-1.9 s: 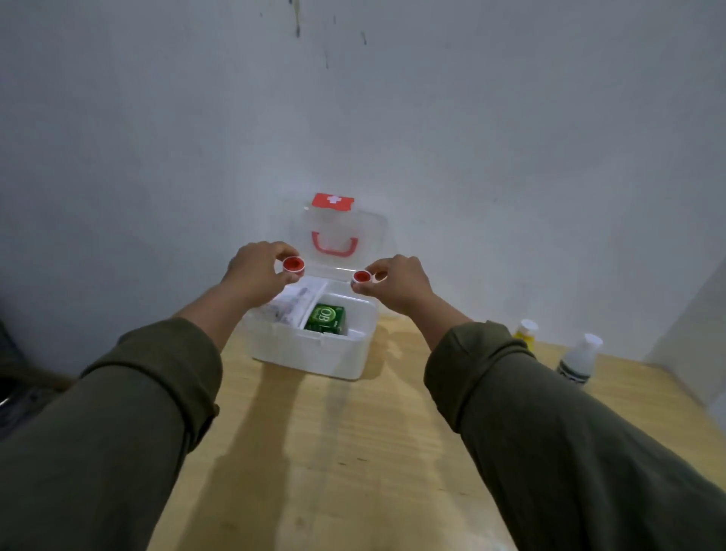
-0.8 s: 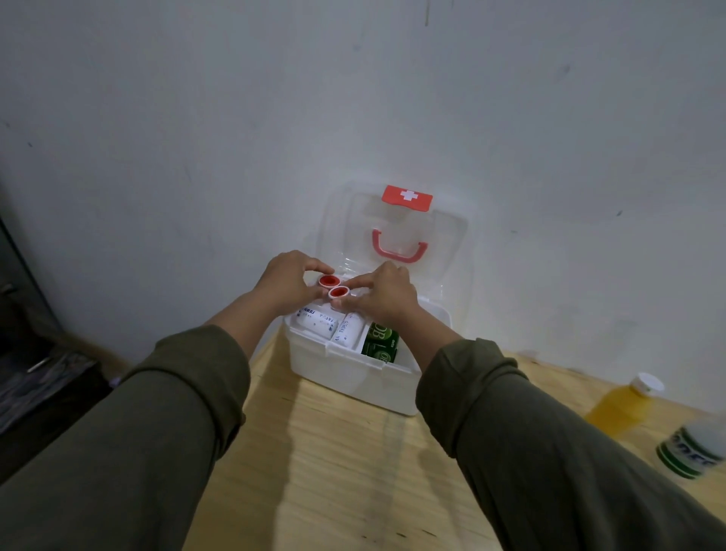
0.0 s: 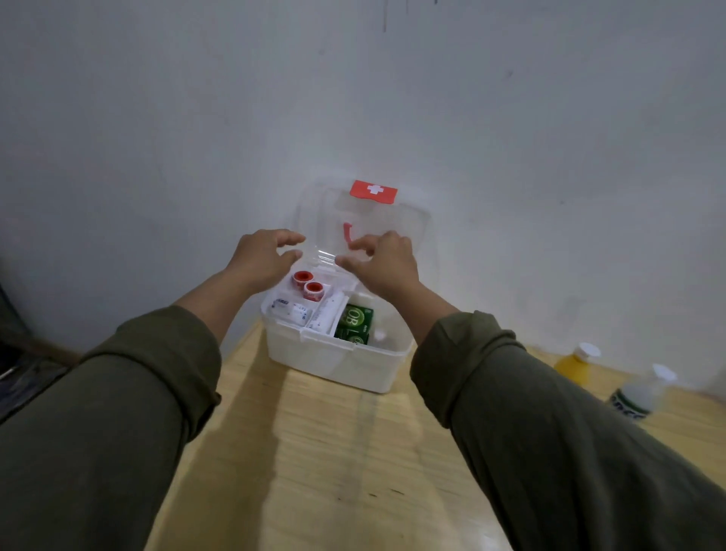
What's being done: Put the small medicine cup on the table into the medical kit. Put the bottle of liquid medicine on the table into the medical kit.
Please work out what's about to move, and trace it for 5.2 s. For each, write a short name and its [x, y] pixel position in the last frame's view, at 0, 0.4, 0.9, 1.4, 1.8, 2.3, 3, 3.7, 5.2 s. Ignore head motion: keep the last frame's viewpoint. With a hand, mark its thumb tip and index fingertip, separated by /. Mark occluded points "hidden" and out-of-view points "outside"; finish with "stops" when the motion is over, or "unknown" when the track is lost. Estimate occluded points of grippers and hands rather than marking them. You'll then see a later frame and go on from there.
yellow medicine bottle: [575, 366] [575, 366] [575, 366] [575, 366] [572, 386] [566, 384] [465, 274] [392, 285] [380, 311]
white bottle with green label: [640, 394] [640, 394] [640, 394] [640, 394] [636, 406] [634, 407] [555, 303] [426, 284] [399, 320]
left hand: [300, 249]/[303, 235] [423, 258]/[421, 242] [617, 374]/[611, 315] [589, 369]/[595, 342] [589, 365]/[592, 347] [584, 363]/[586, 345] [480, 244]/[480, 223] [401, 258]/[401, 247] [392, 290]/[398, 279]
right hand: [334, 253]/[350, 244] [491, 250]/[500, 239] [663, 359]/[680, 317] [673, 390]/[668, 364] [657, 389]/[656, 364] [651, 382]/[648, 364] [577, 267]/[581, 250] [437, 250]/[442, 237] [403, 305]/[405, 294]

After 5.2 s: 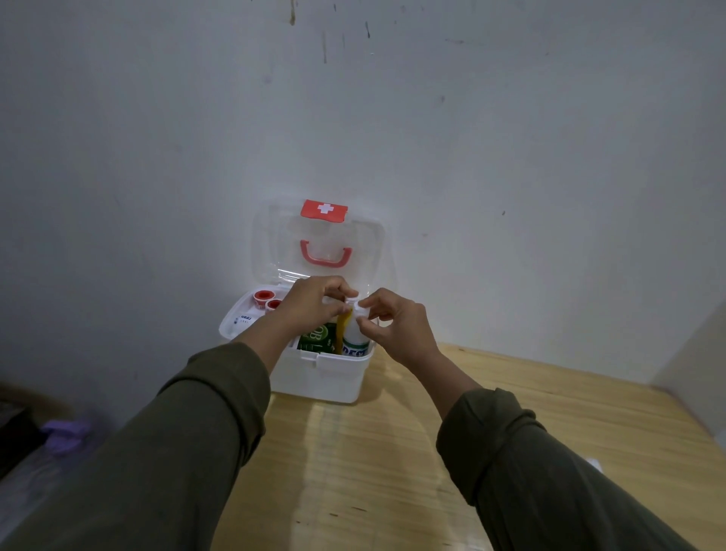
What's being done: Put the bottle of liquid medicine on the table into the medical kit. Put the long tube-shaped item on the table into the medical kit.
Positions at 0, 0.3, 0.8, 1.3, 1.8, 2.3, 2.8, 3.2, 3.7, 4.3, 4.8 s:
long white tube-shaped roll: [593, 465] [593, 465] [593, 465] [593, 465] [593, 465] [559, 486] [541, 431] [432, 309] [315, 303] [343, 337] [337, 342]
long white tube-shaped roll: [606, 510] [606, 510] [606, 510] [606, 510] [606, 510] [590, 502] [587, 463] [494, 346] [375, 306] [366, 334] [359, 343]
left hand: [350, 305]/[356, 294] [350, 307]/[356, 297] [347, 299]/[354, 282] [456, 331]/[459, 308] [584, 471]/[575, 428] [572, 465]/[570, 442] [541, 404]/[548, 385] [434, 284]/[444, 259] [318, 284]/[323, 260] [347, 341]/[346, 330] [341, 350]/[338, 340]
right hand: [360, 319]/[361, 307] [358, 326]/[361, 315] [375, 320]/[377, 294] [518, 387]/[524, 352] [616, 487]/[616, 440] [590, 482]/[580, 452] [583, 441]/[579, 413] [498, 323]/[497, 300] [376, 283]/[381, 263] [366, 324]/[371, 307] [358, 349]/[358, 335]

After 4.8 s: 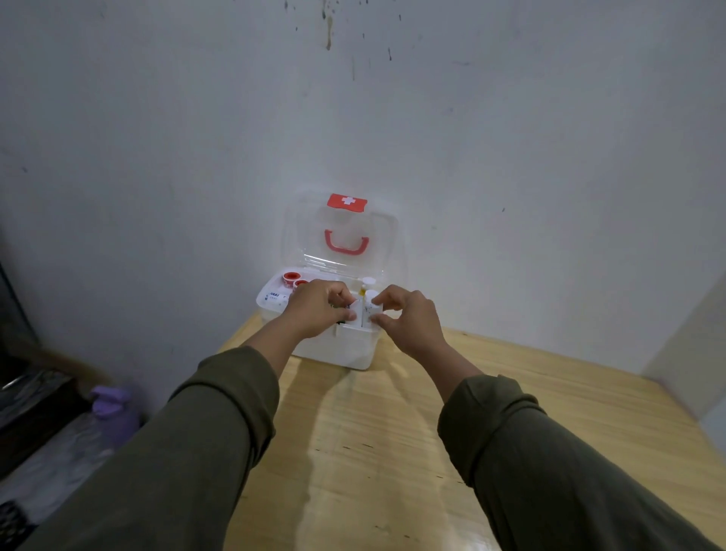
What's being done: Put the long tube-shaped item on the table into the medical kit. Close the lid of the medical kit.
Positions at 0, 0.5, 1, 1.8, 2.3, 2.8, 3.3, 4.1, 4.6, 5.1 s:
clear medical kit lid with red handle: [346, 234] [346, 234] [346, 234] [345, 234] [330, 243] [322, 284] [321, 294] [322, 292] [328, 282] [330, 278]
left hand: [357, 318]/[355, 309] [350, 305]/[357, 303] [324, 220]/[321, 186] [324, 206]/[324, 189] [306, 220]/[309, 212] [284, 276]/[289, 266] [283, 310]/[284, 282] [284, 314]/[286, 277] [291, 309]/[293, 270] [294, 301]/[296, 264]
right hand: [372, 318]/[372, 307] [381, 304]/[375, 305] [375, 237]/[390, 197] [354, 213]/[357, 195] [343, 242]/[345, 219] [323, 316]/[323, 302] [321, 350]/[320, 323] [318, 336]/[327, 295] [334, 321]/[341, 277] [334, 316]/[341, 272]

